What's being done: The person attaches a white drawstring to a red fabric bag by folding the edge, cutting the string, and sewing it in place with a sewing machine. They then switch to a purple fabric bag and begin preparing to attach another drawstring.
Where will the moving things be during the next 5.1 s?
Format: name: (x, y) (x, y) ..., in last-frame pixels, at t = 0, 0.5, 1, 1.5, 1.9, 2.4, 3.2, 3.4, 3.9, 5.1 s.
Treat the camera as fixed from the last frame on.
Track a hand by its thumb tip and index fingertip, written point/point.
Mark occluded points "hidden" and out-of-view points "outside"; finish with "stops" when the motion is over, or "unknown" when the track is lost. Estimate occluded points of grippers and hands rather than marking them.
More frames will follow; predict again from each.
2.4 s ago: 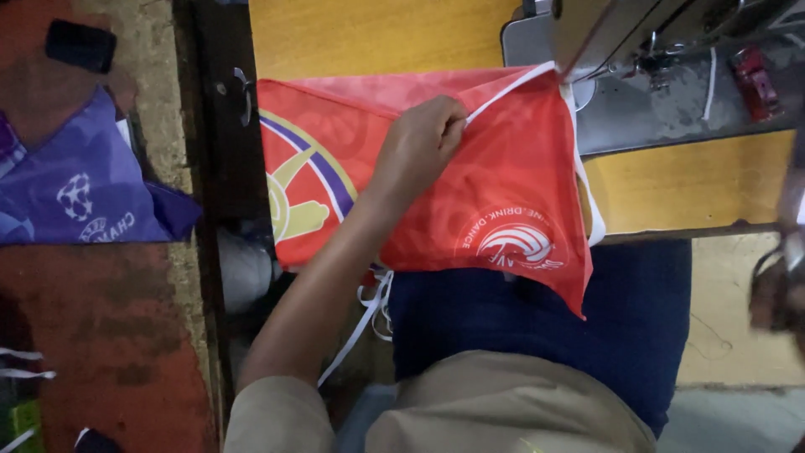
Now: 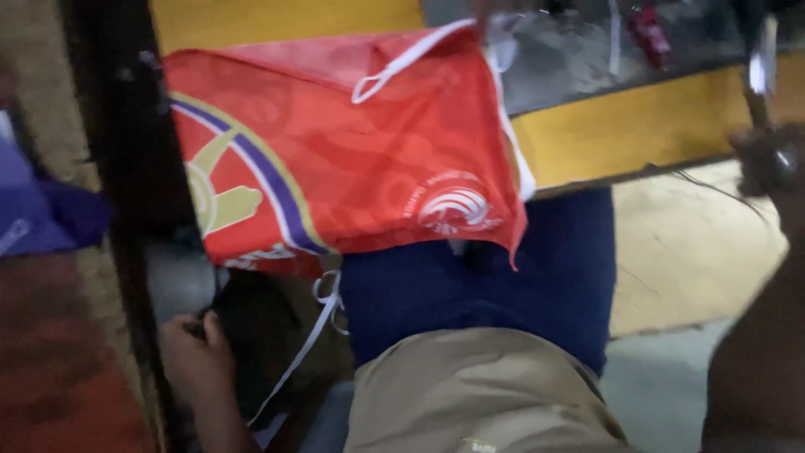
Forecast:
red printed fabric bag: (346, 148) (346, 148) (339, 136) (344, 145) (362, 150) (351, 128) (329, 136) stops
white drawstring tape: (521, 164) (521, 164) (521, 164) (521, 164) (521, 164) (495, 134) (519, 224) (529, 240) (530, 237) (508, 175)
metal scissors: hidden (726, 69) (717, 95) stops
left hand: (202, 314)/(182, 322) (315, 216)/(313, 197) (430, 27)/outside (442, 267)/(442, 258) (243, 170)/(200, 155) (226, 128)/(200, 105) (437, 307)/(444, 270) (531, 276)/(536, 285) (552, 288)/(555, 294) (516, 267)/(507, 268)

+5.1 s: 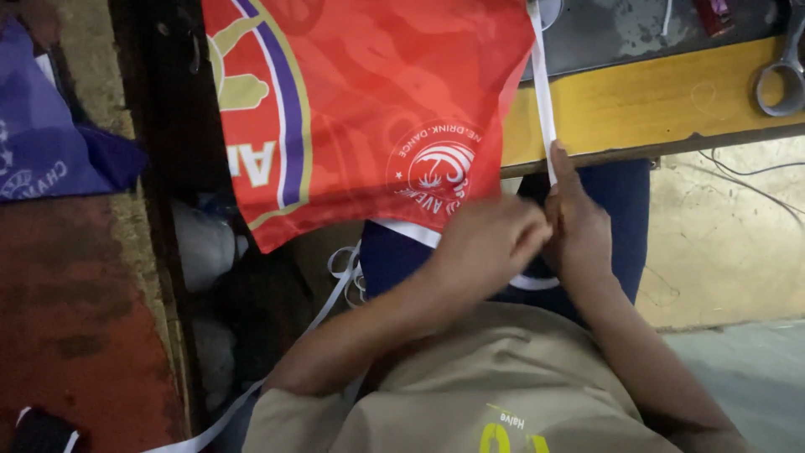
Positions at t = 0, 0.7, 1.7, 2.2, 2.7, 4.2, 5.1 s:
red printed fabric bag: (371, 94) (373, 96) (366, 107) (384, 124) (386, 124) (373, 123) (370, 98)
white drawstring tape: (548, 132) (551, 136) (545, 141) (550, 160) (556, 167) (543, 143) (542, 129)
left hand: (548, 231)/(537, 233) (556, 111)/(549, 65) (482, 226)/(478, 219) (522, 248)/(516, 251) (528, 254)/(526, 259) (534, 132)/(543, 94) (519, 153)/(541, 115)
right hand: (549, 195)/(556, 147) (554, 195)/(553, 152) (551, 191)/(551, 150) (564, 192)/(554, 160) (538, 200)/(554, 163) (538, 209)/(544, 170) (539, 206)/(545, 163)

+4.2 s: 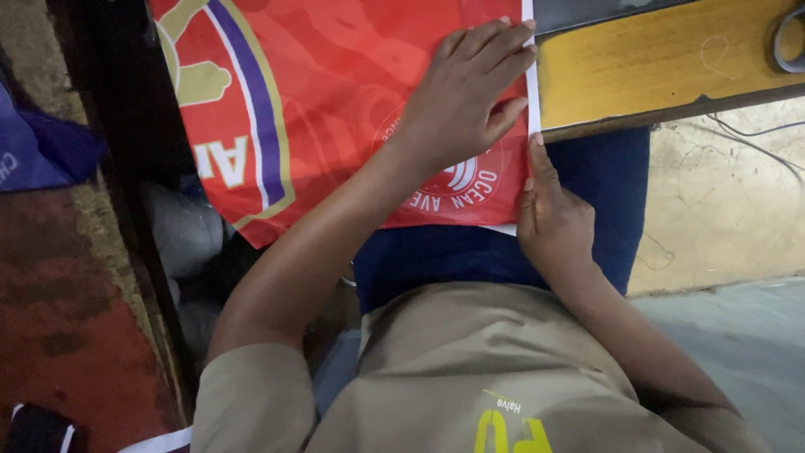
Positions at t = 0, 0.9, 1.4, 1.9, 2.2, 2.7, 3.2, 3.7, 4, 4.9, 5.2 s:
red printed fabric bag: (346, 94) (340, 68) (340, 51) (335, 35) (330, 11) outside outside (343, 20) outside (324, 36) (338, 36)
white drawstring tape: (535, 113) (532, 104) (532, 87) (530, 59) (530, 38) (525, 5) outside outside outside (542, 127) (545, 132)
left hand: (525, 99)/(535, 55) (508, 124)/(533, 80) (509, 105)/(533, 58) (508, 80)/(530, 33) (505, 71)/(524, 41) (504, 32)/(520, 1) outside outside outside (442, 33)/outside (525, 91)/(530, 70)
right hand: (530, 185)/(537, 142) (531, 183)/(537, 134) (532, 166)/(537, 115) (533, 143)/(537, 89) (536, 119)/(534, 65) (530, 86)/(530, 37) (525, 62)/(525, 9) (532, 43)/outside (532, 48)/(527, 2) (555, 158)/(556, 110) (552, 159)/(555, 112)

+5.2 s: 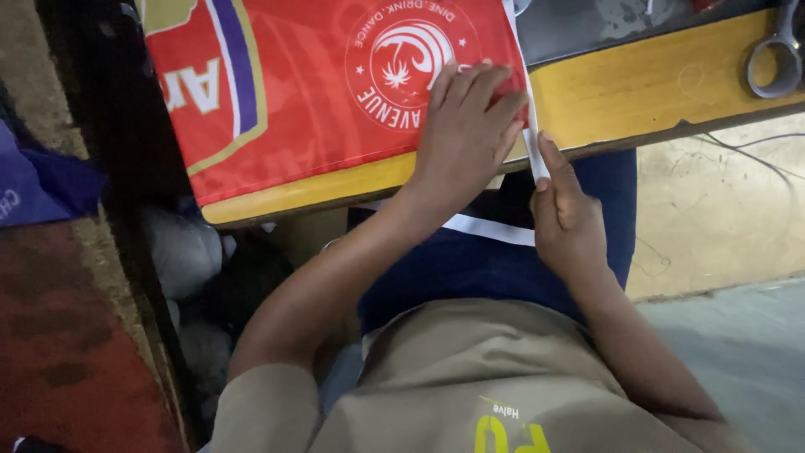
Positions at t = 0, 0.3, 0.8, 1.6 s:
white drawstring tape: (537, 157) (537, 162) (536, 163) (549, 226)
left hand: (516, 119)/(521, 99) (518, 151)/(529, 125) (499, 131)/(520, 112) (535, 169)/(562, 167)
right hand: (544, 183)/(546, 138) (541, 185)/(546, 142) (540, 188)/(547, 144) (556, 281)/(537, 291)

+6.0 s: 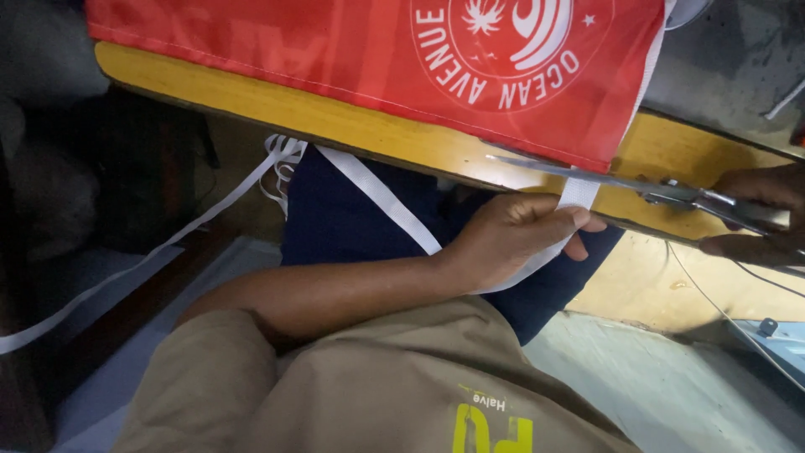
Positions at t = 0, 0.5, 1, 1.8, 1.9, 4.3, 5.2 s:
red printed fabric bag: (384, 44) (384, 44) (384, 44) (384, 44) (384, 44) (384, 44) outside
white drawstring tape: (572, 208) (592, 232) (584, 286) (629, 332) (625, 324) (450, 276) (450, 276)
red lighter: hidden outside outside hidden hidden outside (759, 224)
left hand: (585, 215)/(598, 234) (591, 241)/(602, 249) (598, 262)/(607, 267) (570, 338)/(542, 330) (527, 321)/(504, 310) (578, 248)/(578, 238) (629, 153)/(646, 144)

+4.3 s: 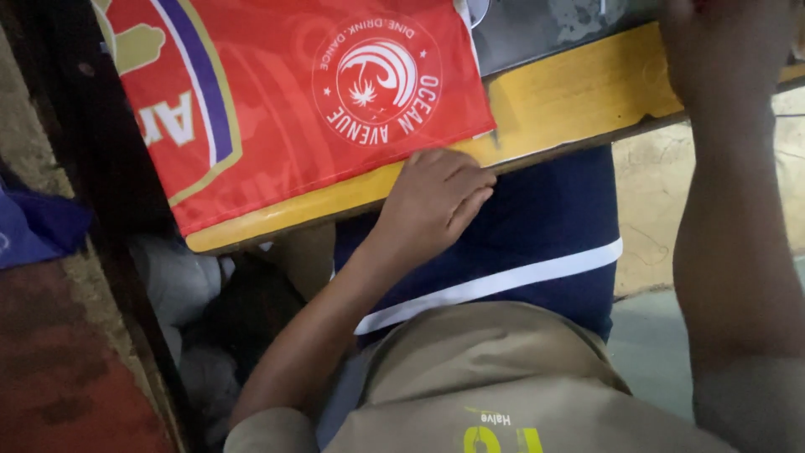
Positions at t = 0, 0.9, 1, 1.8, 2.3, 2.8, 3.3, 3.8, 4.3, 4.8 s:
red printed fabric bag: (296, 88) (270, 80) (268, 73) (271, 86) (257, 92) stops
red lighter: (699, 5) (642, 90) (643, 82) (540, 64) (504, 52) (500, 64) (499, 65) (502, 49) (503, 65) (502, 54)
left hand: (488, 194)/(488, 189) (480, 114)/(491, 102) (488, 102)/(493, 96) (461, 61)/(468, 55) (441, 45)/(454, 41) (439, 45)/(450, 38) (441, 44)/(450, 40) (443, 47)/(452, 45) stops
right hand: outside (651, 98)/(628, 81) (647, 93)/(631, 82) (539, 28)/(535, 61) (500, 25)/(513, 45) (496, 34)/(517, 58) (489, 37)/(510, 61) (489, 17)/(506, 46) (493, 36)/(506, 61) (490, 26)/(503, 50)

